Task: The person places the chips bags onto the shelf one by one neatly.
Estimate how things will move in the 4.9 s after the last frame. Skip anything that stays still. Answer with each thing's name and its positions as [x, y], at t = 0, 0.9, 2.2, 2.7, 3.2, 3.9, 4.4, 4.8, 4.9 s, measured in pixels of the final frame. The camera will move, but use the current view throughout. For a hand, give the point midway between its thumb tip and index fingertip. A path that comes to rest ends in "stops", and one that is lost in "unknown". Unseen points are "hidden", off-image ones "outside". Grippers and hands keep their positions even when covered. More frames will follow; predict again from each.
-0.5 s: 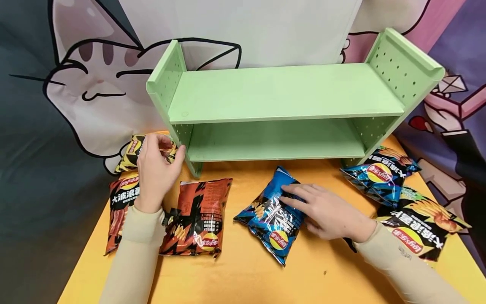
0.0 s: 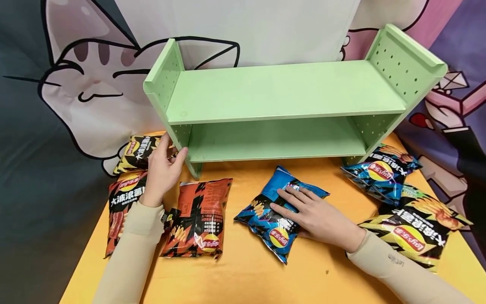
blue chips bag: [278, 213] [278, 214] [294, 220] [293, 220] [293, 219] [317, 214] [374, 122] [352, 76] [348, 77]
right hand: [284, 222] [290, 214] [312, 202] [306, 213] [304, 210] [341, 216] [400, 123] [379, 69] [373, 65]

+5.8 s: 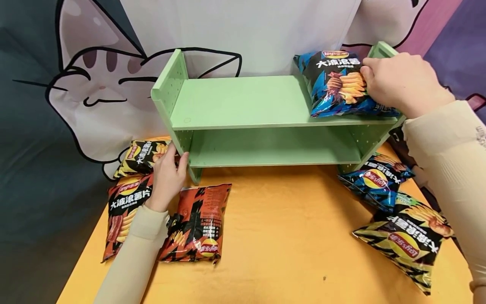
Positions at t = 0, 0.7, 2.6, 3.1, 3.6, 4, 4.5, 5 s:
yellow and black chips bag: [409, 234] [409, 234] [412, 239] [415, 244] [364, 230] [323, 220] [282, 222] [281, 221]
right hand: [364, 68] [405, 137] [428, 246] [445, 257] unknown

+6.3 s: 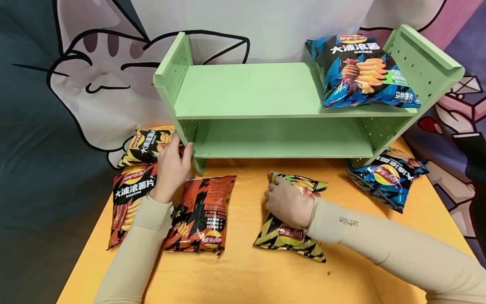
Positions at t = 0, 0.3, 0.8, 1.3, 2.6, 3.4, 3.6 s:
yellow and black chips bag: [292, 218] [293, 223] [296, 224] [286, 223] [292, 206] [280, 99] [283, 73]
right hand: [280, 210] [287, 208] [289, 205] [288, 208] [306, 195] [301, 77] [300, 56]

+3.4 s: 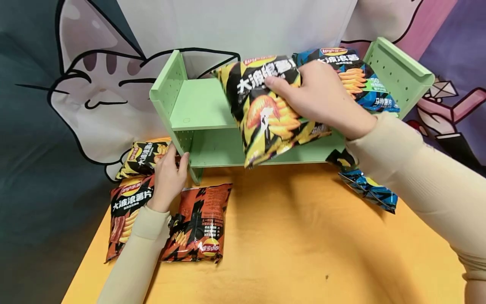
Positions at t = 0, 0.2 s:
yellow and black chips bag: [267, 108] [270, 84]
right hand: [285, 87] [284, 68]

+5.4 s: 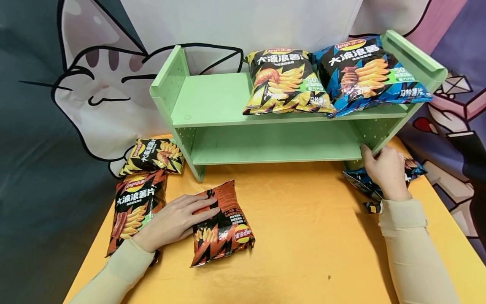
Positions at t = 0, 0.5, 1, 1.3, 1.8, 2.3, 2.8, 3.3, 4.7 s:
red and black chips bag: [220, 224] [234, 220] [257, 214] [264, 222] [261, 222] [261, 222] [259, 222] [247, 213] [208, 80]
left hand: [207, 216] [224, 209] [247, 215] [255, 218] [248, 214] [250, 215] [250, 218] [235, 215] [189, 70]

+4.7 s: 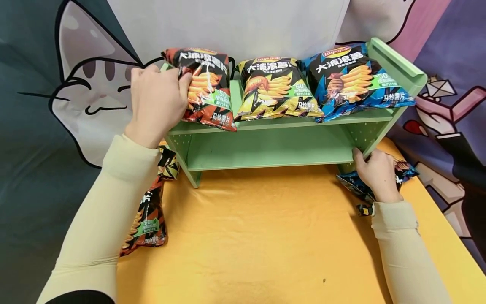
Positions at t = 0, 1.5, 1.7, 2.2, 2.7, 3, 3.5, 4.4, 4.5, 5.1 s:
red and black chips bag: [146, 221] [146, 221] [146, 221] [146, 221] [146, 221] [144, 212] [143, 215] [154, 218] [158, 224] [207, 226]
left hand: [180, 78] [183, 77] [177, 80] [136, 121] [130, 178] [118, 195] [120, 212] [134, 221] [138, 224] [199, 217]

